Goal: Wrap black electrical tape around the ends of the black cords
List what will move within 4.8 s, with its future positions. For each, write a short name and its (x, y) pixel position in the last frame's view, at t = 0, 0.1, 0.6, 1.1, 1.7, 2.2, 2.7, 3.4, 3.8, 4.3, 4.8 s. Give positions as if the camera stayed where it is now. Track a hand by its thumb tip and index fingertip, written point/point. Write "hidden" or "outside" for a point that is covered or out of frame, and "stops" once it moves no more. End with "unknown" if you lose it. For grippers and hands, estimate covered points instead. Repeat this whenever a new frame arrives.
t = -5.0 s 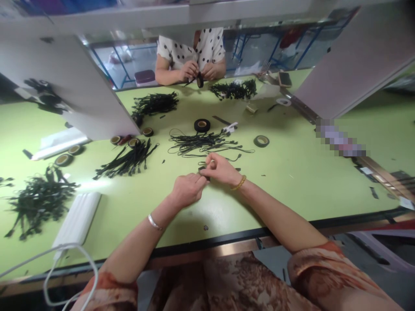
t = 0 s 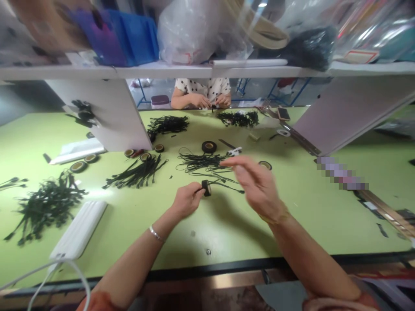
black cord with connectors: (209, 186) (213, 188) (213, 197) (213, 196) (200, 183) (201, 184) (216, 198) (202, 183) (206, 186) (213, 197) (201, 185)
left hand: (203, 190)/(202, 195) (206, 195)/(204, 199) (210, 202)/(208, 203) (210, 200)/(206, 205) (200, 184)/(200, 188) (203, 184)/(200, 191) (212, 203)/(208, 206) (202, 183)/(199, 189) (205, 188)/(202, 196) (211, 198)/(206, 208) (203, 183)/(196, 195)
right hand: (231, 173)/(222, 169) (218, 175)/(216, 178) (203, 190)/(204, 187) (213, 182)/(223, 177) (209, 194)/(213, 187) (212, 186)/(209, 173) (210, 185)/(218, 178) (214, 190)/(218, 183) (219, 173)/(209, 177) (211, 184)/(220, 179) (220, 182)/(223, 182)

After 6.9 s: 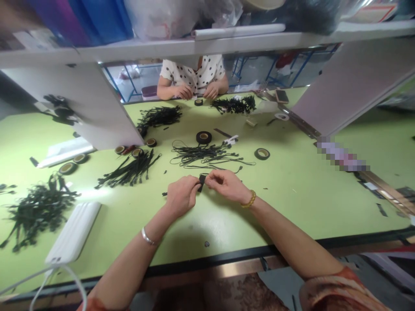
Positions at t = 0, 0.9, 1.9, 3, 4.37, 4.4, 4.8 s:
black electrical tape roll: (202, 182) (200, 181) (209, 176) (208, 180) (205, 185) stops
black cord with connectors: (201, 182) (202, 182) (198, 178) (209, 192) (199, 181) (199, 181) (201, 184)
left hand: (196, 185)/(197, 186) (196, 185)/(195, 188) (197, 182)/(198, 184) (207, 193)/(203, 196) (196, 184)/(197, 185) (195, 184)/(196, 184) (196, 186)/(198, 189)
right hand: (205, 182)/(208, 187) (207, 179)/(206, 183) (211, 179)/(219, 172) (207, 174)/(218, 169) (203, 187)/(198, 181) (203, 187)/(198, 181) (202, 188)/(198, 185)

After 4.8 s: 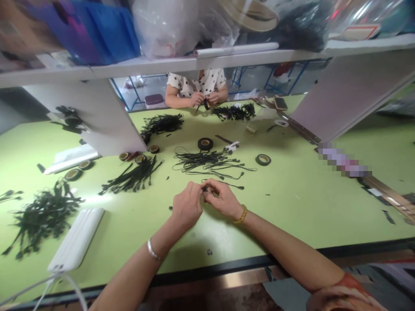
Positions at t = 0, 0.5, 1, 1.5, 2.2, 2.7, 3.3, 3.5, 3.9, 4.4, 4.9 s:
black electrical tape roll: (207, 194) (209, 203) (209, 202) (209, 204) (203, 198) (199, 195) stops
black cord with connectors: (203, 190) (202, 193) (202, 193) (201, 193) (196, 189) (193, 186) (202, 189) (202, 189) (198, 181) (169, 169) (162, 175)
black cord with connectors: (226, 183) (226, 183) (226, 183) (226, 183) (226, 183) (226, 183) (226, 183) (226, 183) (226, 183) (210, 179) (205, 183)
left hand: (198, 192)/(200, 195) (205, 192)/(196, 201) (200, 191)/(197, 200) (200, 192)/(196, 201) (217, 202)/(212, 207) (194, 179)/(193, 194) (201, 188)/(198, 199) (202, 191)/(200, 202) (190, 185)/(187, 190) (179, 178)/(180, 174) (197, 184)/(195, 174)
right hand: (204, 194)/(200, 191) (202, 200)/(202, 195) (200, 197)/(201, 196) (199, 198)/(202, 198) (201, 193)/(203, 196) (199, 191)/(196, 188) (206, 185)/(209, 190) (205, 192)/(209, 199) (213, 173)/(216, 186) (218, 180)/(219, 183) (206, 182)/(207, 181)

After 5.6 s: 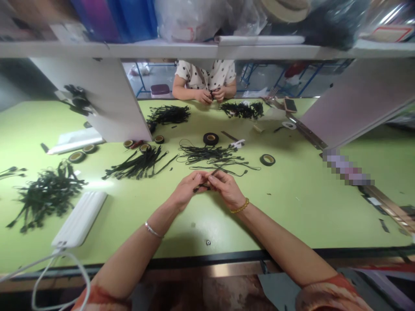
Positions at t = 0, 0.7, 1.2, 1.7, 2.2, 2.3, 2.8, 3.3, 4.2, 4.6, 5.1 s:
black electrical tape roll: (203, 186) (202, 178) (202, 177) (202, 178) (203, 176) (204, 176) (204, 181) (212, 178) (208, 182) (209, 181) (210, 176)
black cord with connectors: (206, 179) (198, 170) (204, 170) (203, 172) (207, 171) (209, 170) (215, 173) (229, 185) (224, 186) (223, 188) (221, 181)
left hand: (203, 172)/(207, 175) (196, 177)/(197, 173) (201, 179)/(198, 176) (202, 181)/(199, 179) (199, 179)/(202, 177) (199, 179)/(201, 177) (200, 181)/(201, 182) (206, 186)/(208, 185) (202, 187)/(210, 187) (204, 190)/(208, 192) (206, 186)/(204, 188)
right hand: (208, 176)/(207, 178) (203, 183)/(204, 184) (203, 180)/(206, 183) (202, 180)/(207, 185) (202, 182)/(206, 184) (203, 182)/(205, 183) (210, 173)/(210, 174) (213, 178)/(211, 171) (210, 177)/(210, 173) (209, 178)/(212, 173) (213, 179)/(215, 169)

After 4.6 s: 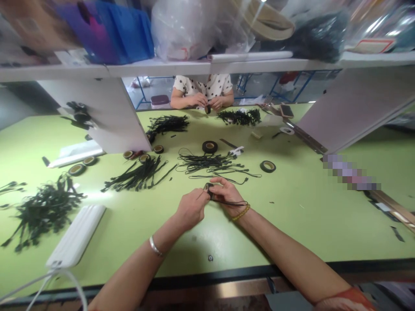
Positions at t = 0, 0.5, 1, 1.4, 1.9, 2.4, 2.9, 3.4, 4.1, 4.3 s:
black electrical tape roll: (209, 191) (210, 186) (210, 191) (206, 198) (207, 199) (208, 198) (208, 200) (212, 187) (209, 200) (209, 203)
black cord with connectors: (222, 201) (219, 195) (217, 199) (213, 198) (215, 194) (223, 201) (223, 202) (224, 203) (213, 193) (213, 193)
left hand: (204, 201)/(209, 203) (206, 196)/(204, 199) (202, 200)/(203, 203) (198, 191)/(195, 193) (204, 197)/(202, 200) (199, 197)/(203, 199) (205, 202)/(204, 203) (207, 201)/(204, 205) (201, 191)/(199, 198) (207, 195)/(202, 201)
right hand: (209, 189)/(212, 182) (213, 189)/(215, 179) (214, 192)/(214, 184) (210, 208)/(212, 201) (213, 197)/(211, 195) (216, 196)/(218, 193) (208, 192)/(208, 189) (214, 188)/(221, 182) (217, 208)/(218, 205) (216, 194)/(217, 195)

